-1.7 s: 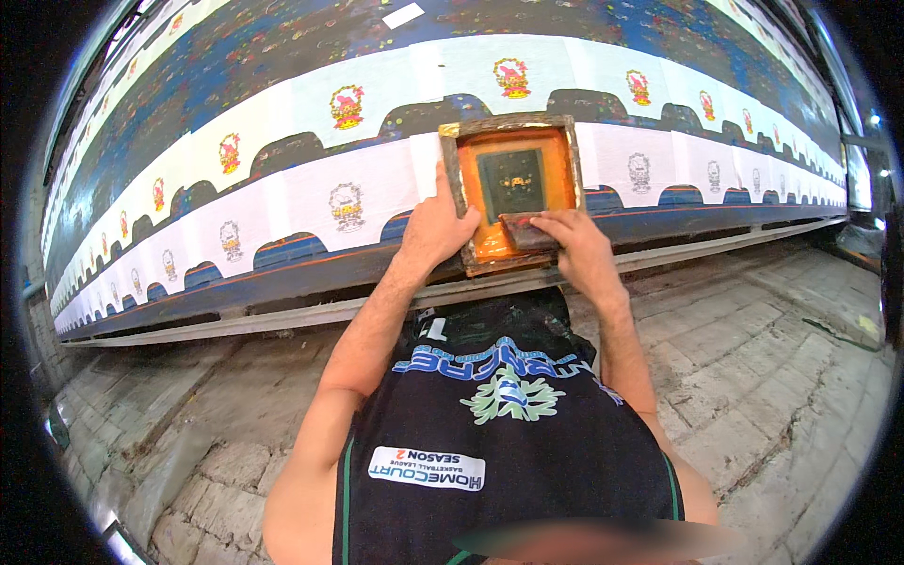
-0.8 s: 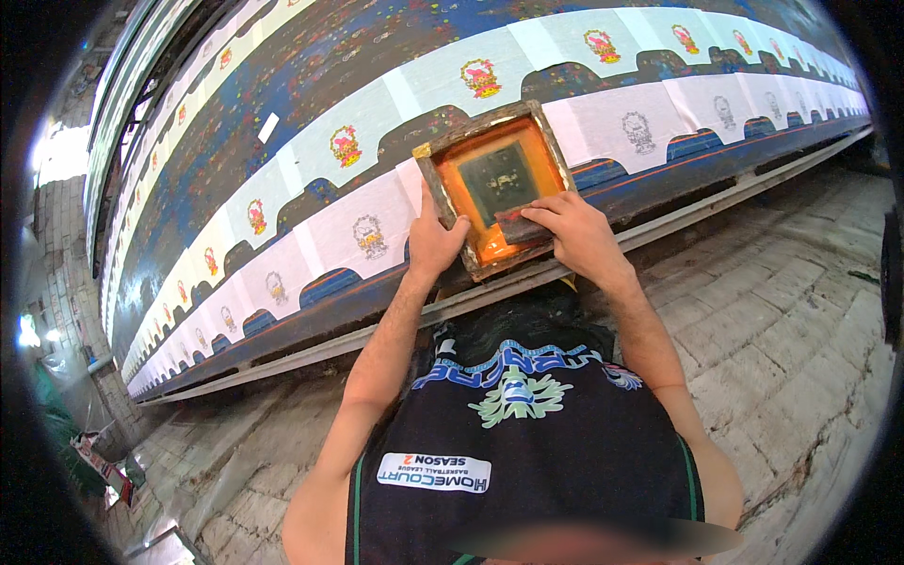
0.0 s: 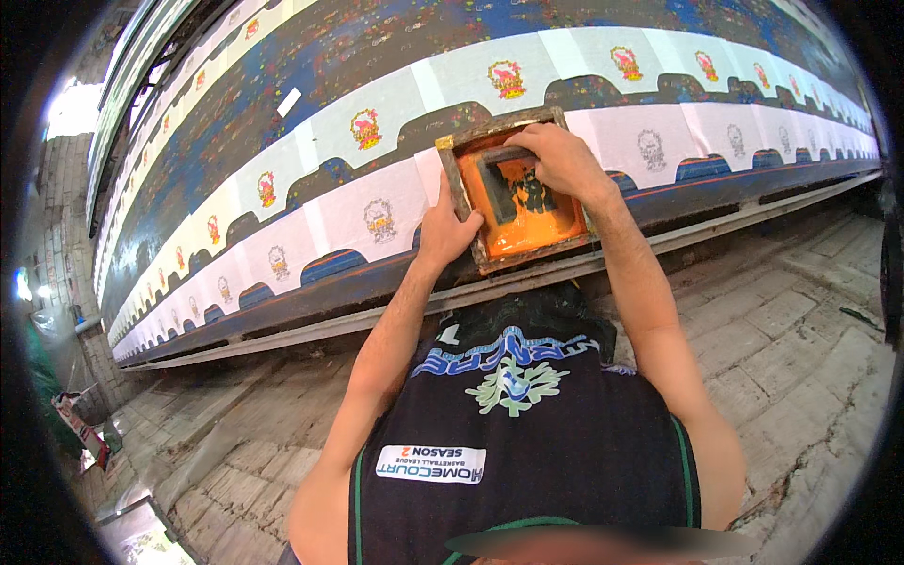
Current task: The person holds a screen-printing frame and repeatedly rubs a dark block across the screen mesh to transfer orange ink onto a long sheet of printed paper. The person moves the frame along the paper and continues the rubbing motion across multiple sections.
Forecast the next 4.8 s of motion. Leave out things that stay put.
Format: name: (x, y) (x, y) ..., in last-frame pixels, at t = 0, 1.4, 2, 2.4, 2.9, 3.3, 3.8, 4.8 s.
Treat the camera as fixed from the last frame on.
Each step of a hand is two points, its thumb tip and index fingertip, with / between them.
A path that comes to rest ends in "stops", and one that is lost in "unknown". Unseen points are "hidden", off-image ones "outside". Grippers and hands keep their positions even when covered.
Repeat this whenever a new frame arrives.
wooden screen-printing frame with orange ink: (516, 188) (519, 186) (636, 158) (622, 161) (627, 161) (631, 162) (640, 163) (710, 145)
dark squeegee block: (508, 153) (540, 226) (658, 196) (651, 193) (634, 130) (652, 201) (643, 135) (723, 181)
left hand: (476, 214)/(438, 168) (485, 215)/(443, 169) (598, 183)/(559, 135) (592, 185)/(556, 139) (602, 181)/(558, 137) (602, 182)/(559, 136) (611, 183)/(568, 140) (680, 165)/(648, 117)
right hand: (534, 161)/(512, 145) (572, 237)/(549, 218) (680, 209)/(664, 188) (668, 207)/(655, 186) (657, 139)/(637, 124) (674, 203)/(652, 188) (665, 145)/(645, 127) (737, 193)/(728, 175)

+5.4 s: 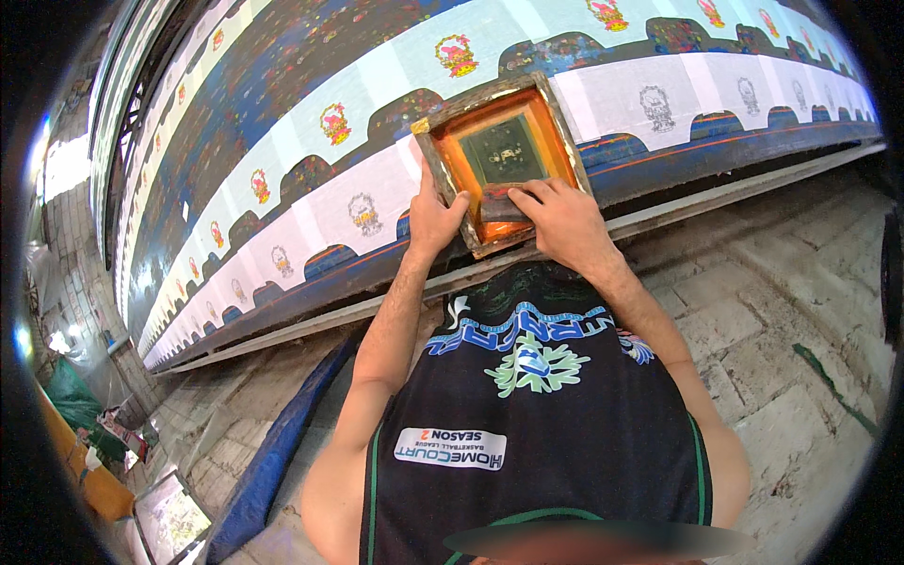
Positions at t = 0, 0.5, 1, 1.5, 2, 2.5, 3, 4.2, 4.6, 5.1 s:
wooden screen-printing frame with orange ink: (503, 161) (506, 160) (511, 162) (516, 162) (513, 161) (637, 120) (623, 120) (645, 124) (645, 124) (697, 107)
dark squeegee block: (508, 205) (489, 135) (514, 212) (516, 133) (533, 203) (661, 163) (653, 148) (644, 94) (666, 160) (714, 151)
left hand: (465, 193)/(422, 152) (470, 193)/(425, 148) (476, 192)/(428, 149) (481, 189)/(433, 147) (479, 191)/(432, 149) (596, 148)/(552, 92) (588, 147)/(552, 98) (613, 146)/(563, 92) (611, 149)/(562, 96) (664, 136)/(626, 80)
right hand: (543, 218)/(518, 196) (524, 135)/(489, 123) (550, 206)/(510, 199) (554, 134)/(520, 119) (572, 209)/(543, 191) (686, 176)/(668, 153) (676, 170)/(660, 140) (679, 105)/(652, 85) (696, 166)/(672, 147) (736, 169)/(723, 143)

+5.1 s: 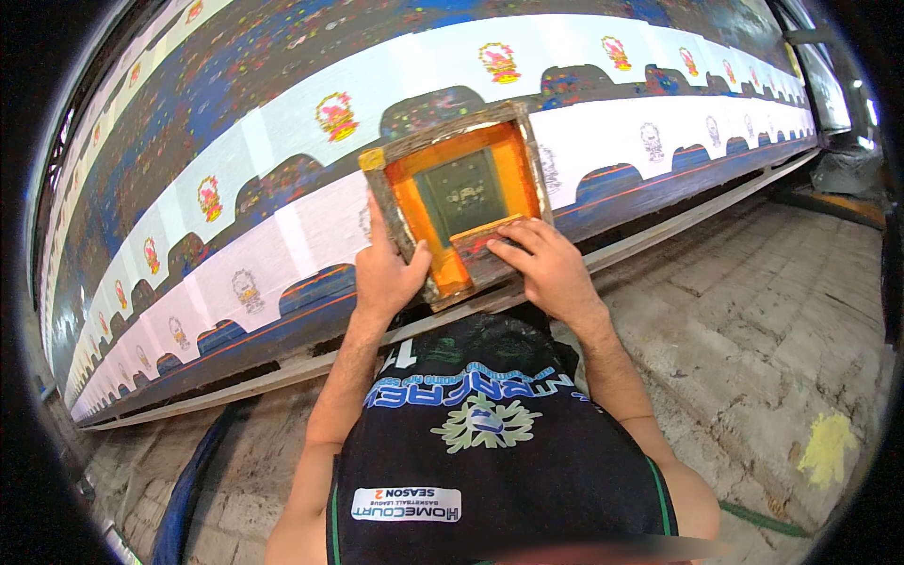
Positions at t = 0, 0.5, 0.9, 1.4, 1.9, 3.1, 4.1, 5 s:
wooden screen-printing frame with orange ink: (460, 202) (517, 186) (513, 188) (519, 185) (533, 187) (629, 152) (624, 155) (636, 156)
dark squeegee block: (484, 253) (550, 216) (549, 233) (526, 202) (539, 147) (648, 187) (631, 125) (642, 135)
left hand: (420, 245)/(365, 191) (480, 219)/(432, 167) (473, 221)/(435, 167) (484, 216)/(437, 166) (495, 212)/(443, 165) (595, 178)/(555, 131) (601, 176)/(564, 131) (614, 174)/(567, 134)
right hand: (525, 267)/(495, 243) (576, 236)/(561, 209) (574, 235)/(554, 214) (558, 204)/(526, 189) (572, 153)/(546, 136) (671, 200)/(656, 179) (650, 131)/(634, 114) (668, 143)/(651, 127)

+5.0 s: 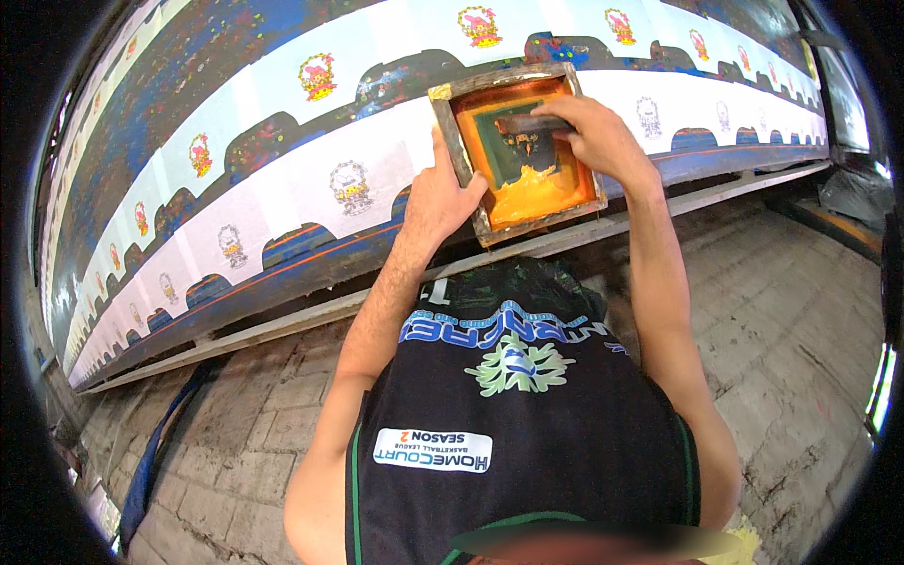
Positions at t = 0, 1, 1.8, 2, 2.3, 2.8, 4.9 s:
wooden screen-printing frame with orange ink: (518, 151) (624, 128) (620, 127) (622, 127) (627, 127) (632, 129) (694, 122)
dark squeegee block: (528, 124) (642, 167) (643, 150) (631, 92) (643, 151) (637, 94) (710, 96)
left hand: (479, 176)/(428, 129) (583, 151)/(542, 97) (591, 143)/(568, 88) (590, 145)/(565, 92) (596, 145)/(566, 90) (603, 146)/(562, 95) (676, 132)/(655, 88)
right hand: (568, 133)/(542, 113) (665, 181)/(653, 159) (662, 154)/(649, 137) (655, 103)/(638, 85) (670, 154)/(649, 136) (665, 102)/(644, 83) (720, 104)/(714, 89)

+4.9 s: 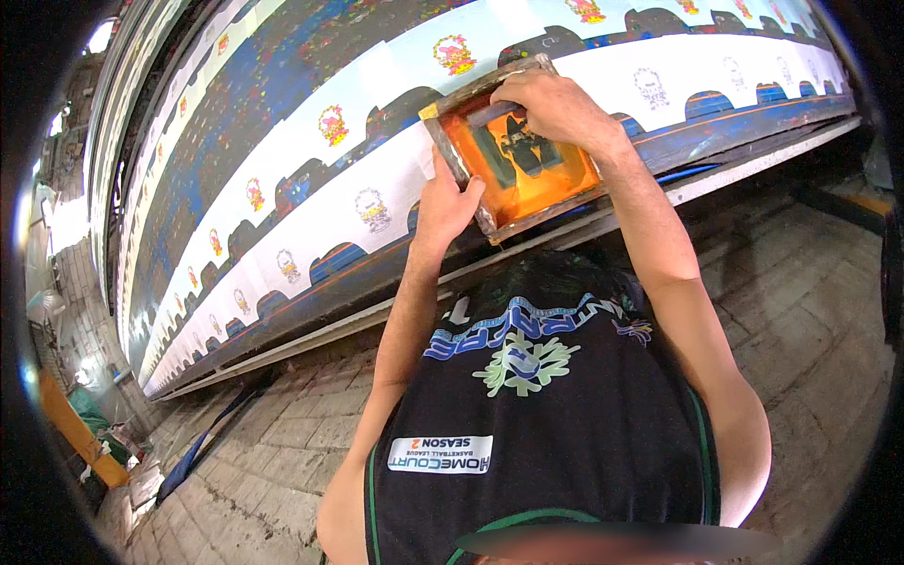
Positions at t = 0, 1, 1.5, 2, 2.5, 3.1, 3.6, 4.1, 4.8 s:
wooden screen-printing frame with orange ink: (514, 147) (519, 146) (513, 146) (587, 110) (624, 104) (622, 104) (629, 103) (638, 105) (641, 98)
dark squeegee block: (496, 112) (529, 136) (535, 183) (607, 147) (654, 133) (647, 117) (648, 123) (636, 63) (667, 134)
left hand: (471, 178)/(433, 137) (490, 174)/(442, 137) (487, 175)/(438, 141) (551, 143)/(496, 99) (592, 128)/(564, 84) (593, 127)/(560, 84) (599, 126)/(564, 82) (608, 125)/(561, 83) (607, 125)/(565, 79)
right hand: (523, 111)/(500, 96) (568, 133)/(535, 120) (577, 185)/(544, 169) (648, 160)/(618, 138) (685, 147)/(665, 124) (672, 119)/(655, 101) (673, 120)/(648, 108) (661, 69)/(640, 52) (700, 142)/(678, 122)

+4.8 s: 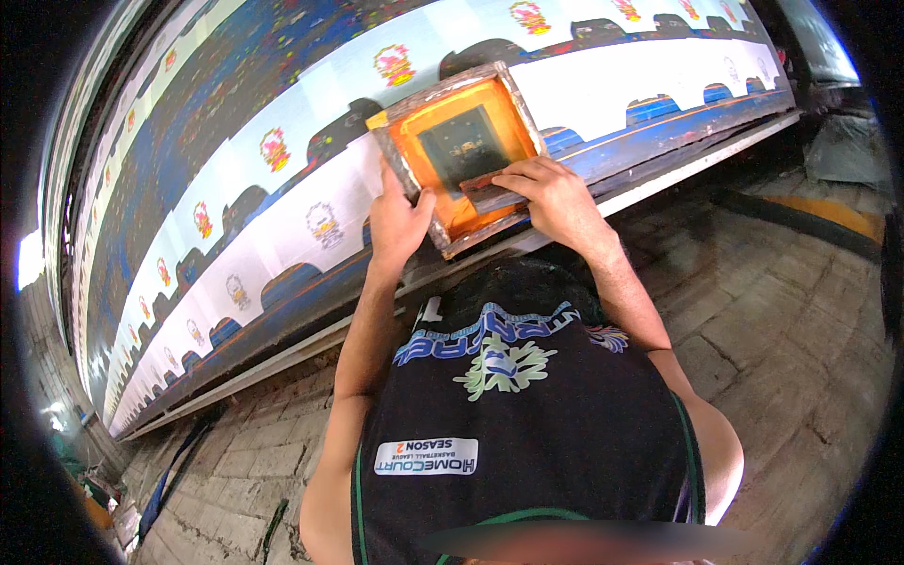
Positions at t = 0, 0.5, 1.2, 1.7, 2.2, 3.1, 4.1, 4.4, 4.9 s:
wooden screen-printing frame with orange ink: (463, 155) (577, 112) (553, 115) (562, 115) (580, 113) (585, 110) (646, 90) (644, 90) (655, 91)
dark squeegee block: (490, 192) (607, 144) (585, 142) (583, 134) (579, 76) (607, 145) (682, 112) (666, 81) (684, 119)
left hand: (430, 189)/(385, 147) (536, 142)/(498, 101) (527, 145)/(503, 107) (537, 145)/(497, 102) (545, 134)/(502, 89) (551, 136)/(511, 97) (629, 108)/(600, 68) (627, 109)/(593, 67) (637, 107)/(601, 67)
right hand: (535, 193)/(503, 177) (637, 152)/(616, 134) (612, 143)/(595, 128) (608, 131)/(586, 119) (607, 82)/(580, 64) (640, 155)/(620, 134) (698, 126)/(689, 109) (679, 86)/(669, 75) (701, 120)/(685, 107)

